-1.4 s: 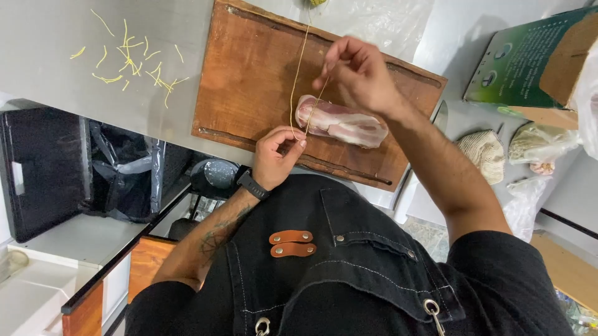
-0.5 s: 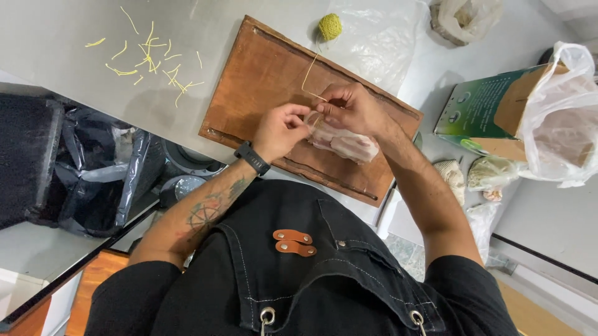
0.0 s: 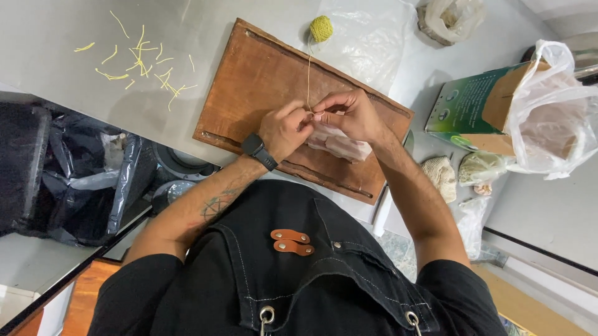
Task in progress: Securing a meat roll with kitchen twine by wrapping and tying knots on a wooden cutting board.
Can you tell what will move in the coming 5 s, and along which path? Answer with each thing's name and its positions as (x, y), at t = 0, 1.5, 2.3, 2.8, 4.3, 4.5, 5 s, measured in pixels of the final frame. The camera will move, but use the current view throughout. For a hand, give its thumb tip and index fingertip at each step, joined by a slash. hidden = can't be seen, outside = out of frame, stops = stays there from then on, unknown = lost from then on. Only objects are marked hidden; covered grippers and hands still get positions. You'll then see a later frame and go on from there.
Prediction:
yellow twine strand: (308, 101) (313, 109) (312, 111) (311, 114) (311, 118) (310, 119) (301, 115)
left hand: (312, 120)/(303, 122) (311, 124)/(310, 115) (307, 127)/(310, 115) (305, 132)/(308, 126) (306, 143)/(303, 142) (306, 146)/(304, 145) (302, 126)/(301, 131)
right hand: (311, 121)/(313, 112) (314, 112)/(313, 103) (315, 110)/(314, 101) (312, 118)/(312, 109) (324, 104)/(320, 99) (324, 101)/(320, 97) (324, 102)/(322, 94)

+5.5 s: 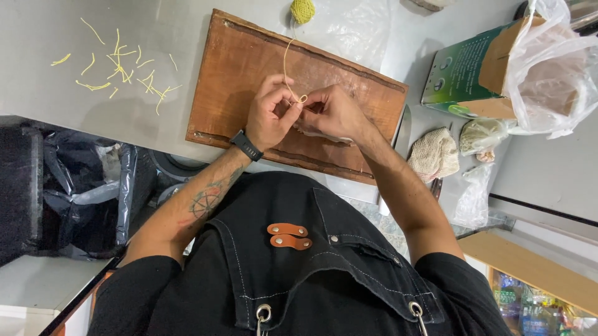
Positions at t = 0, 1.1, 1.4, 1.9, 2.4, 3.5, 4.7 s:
yellow twine strand: (297, 97) (301, 93) (305, 92) (308, 101) (304, 105) (339, 106) (365, 122)
left hand: (300, 102)/(297, 102) (302, 109)/(297, 104) (307, 108)/(303, 97) (299, 113)/(297, 109) (277, 105)/(273, 110) (275, 115)/(267, 118) (365, 112)/(357, 110)
right hand: (299, 115)/(295, 110) (304, 106)/(302, 106) (308, 100)/(305, 100) (308, 107)/(307, 105) (317, 116)/(319, 119) (386, 98)/(383, 96) (372, 131)/(371, 129)

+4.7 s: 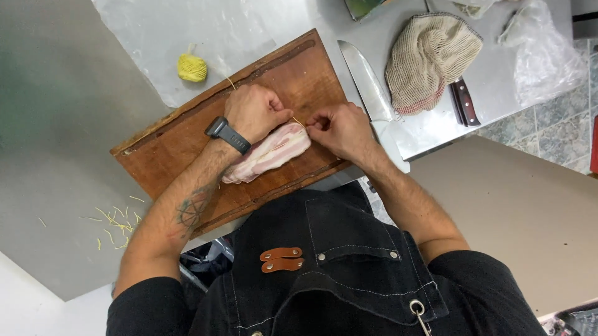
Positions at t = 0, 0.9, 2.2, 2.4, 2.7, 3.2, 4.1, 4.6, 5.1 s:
yellow twine strand: (298, 121) (275, 123) (283, 111) (258, 116) (233, 131) (203, 172) (209, 182) (214, 186) (206, 198)
left hand: (291, 111)/(283, 113) (288, 113)/(275, 122) (274, 115)/(264, 120) (230, 121)/(223, 127) (201, 140)/(198, 145) (217, 174)/(213, 182) (220, 178)/(216, 184) (218, 184)/(215, 190) (214, 189)/(211, 195)
right hand: (310, 129)/(308, 126) (281, 146)/(292, 146) (311, 131)/(310, 131) (309, 132)/(309, 133) (306, 137)/(307, 136) (307, 139)/(306, 139) (310, 135)/(311, 132) (310, 129)/(314, 128) (306, 142)/(306, 138)

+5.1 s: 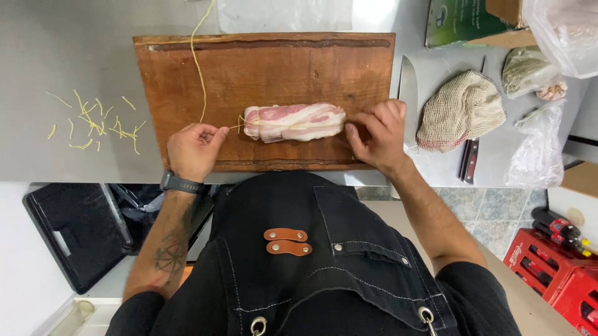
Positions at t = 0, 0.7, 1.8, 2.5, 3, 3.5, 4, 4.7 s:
yellow twine strand: (232, 127) (207, 125) (237, 104) (237, 104) (215, 120) (220, 105) (207, 120) (195, 125)
left hand: (225, 128)/(218, 132) (290, 139)/(284, 137) (279, 126)/(278, 112) (277, 132)/(274, 130) (212, 124)/(215, 113) (238, 122)/(232, 124) (219, 129)/(213, 129) (220, 122)/(217, 120)
right hand: (348, 123)/(350, 119) (342, 125)/(338, 118) (348, 126)/(349, 122) (349, 129)/(353, 125) (351, 125)/(353, 122) (258, 108)/(257, 97) (213, 128)/(205, 122) (200, 146)/(190, 138)

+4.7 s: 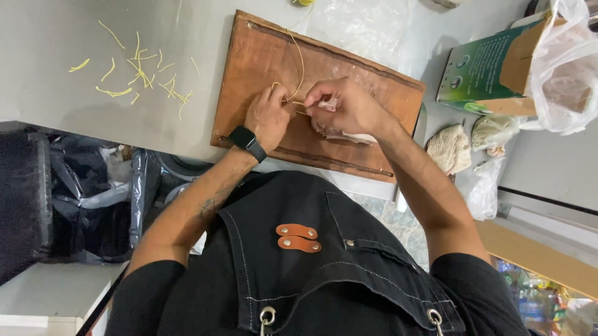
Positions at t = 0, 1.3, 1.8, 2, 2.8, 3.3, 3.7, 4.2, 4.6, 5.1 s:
bacon-wrapped meat roll: (343, 132) (347, 123) (348, 125) (356, 123) (347, 124) stops
yellow twine strand: (295, 101) (297, 109) (296, 108) (296, 108) (286, 104) (282, 92) (275, 90) (278, 94) (272, 88) (288, 102)
left hand: (285, 110)/(283, 108) (286, 110)/(281, 108) (278, 108)/(275, 107) (280, 109)/(276, 107) (276, 105)/(273, 103) (283, 94)/(281, 96) (285, 100)/(280, 105) (311, 115)/(310, 118) (306, 111)/(291, 102) (306, 115)/(304, 122)
right hand: (308, 117)/(303, 107) (307, 111)/(310, 112) (307, 112)/(313, 114) (304, 124)/(310, 110) (312, 114)/(304, 107) (297, 105)/(289, 97) (287, 106)/(284, 98) (284, 105)/(276, 99) (278, 112)/(265, 103) (299, 116)/(281, 103)

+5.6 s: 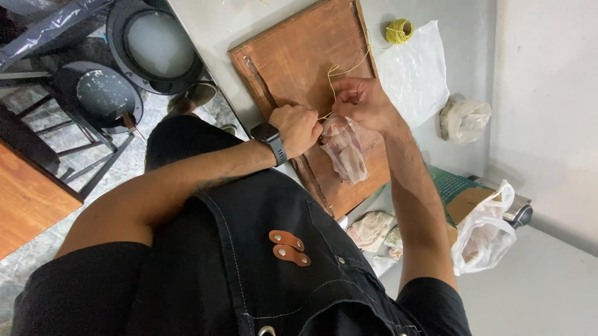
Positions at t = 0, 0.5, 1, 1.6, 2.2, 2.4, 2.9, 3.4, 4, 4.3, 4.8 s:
yellow twine strand: (334, 96) (345, 92) (354, 103) (355, 105) (352, 103) (343, 101) (346, 107) (339, 105) (349, 93) (342, 86) (344, 91)
left hand: (317, 121)/(306, 128) (316, 131)/(308, 131) (317, 134)/(311, 134) (321, 137)/(313, 135) (317, 138)/(314, 139) (317, 132)/(309, 132) (327, 117)/(325, 117) (322, 110)/(321, 109) (330, 104)/(331, 102) (328, 99)/(333, 99) (332, 110)/(330, 113)
right hand: (339, 111)/(328, 88) (345, 111)/(341, 91) (350, 106)/(357, 95) (356, 101)/(370, 85) (361, 91)/(373, 72) (370, 98)/(380, 79) (424, 180)/(427, 173) (360, 186)/(369, 179) (347, 113)/(347, 114) (341, 103)/(337, 99) (337, 106)/(338, 95)

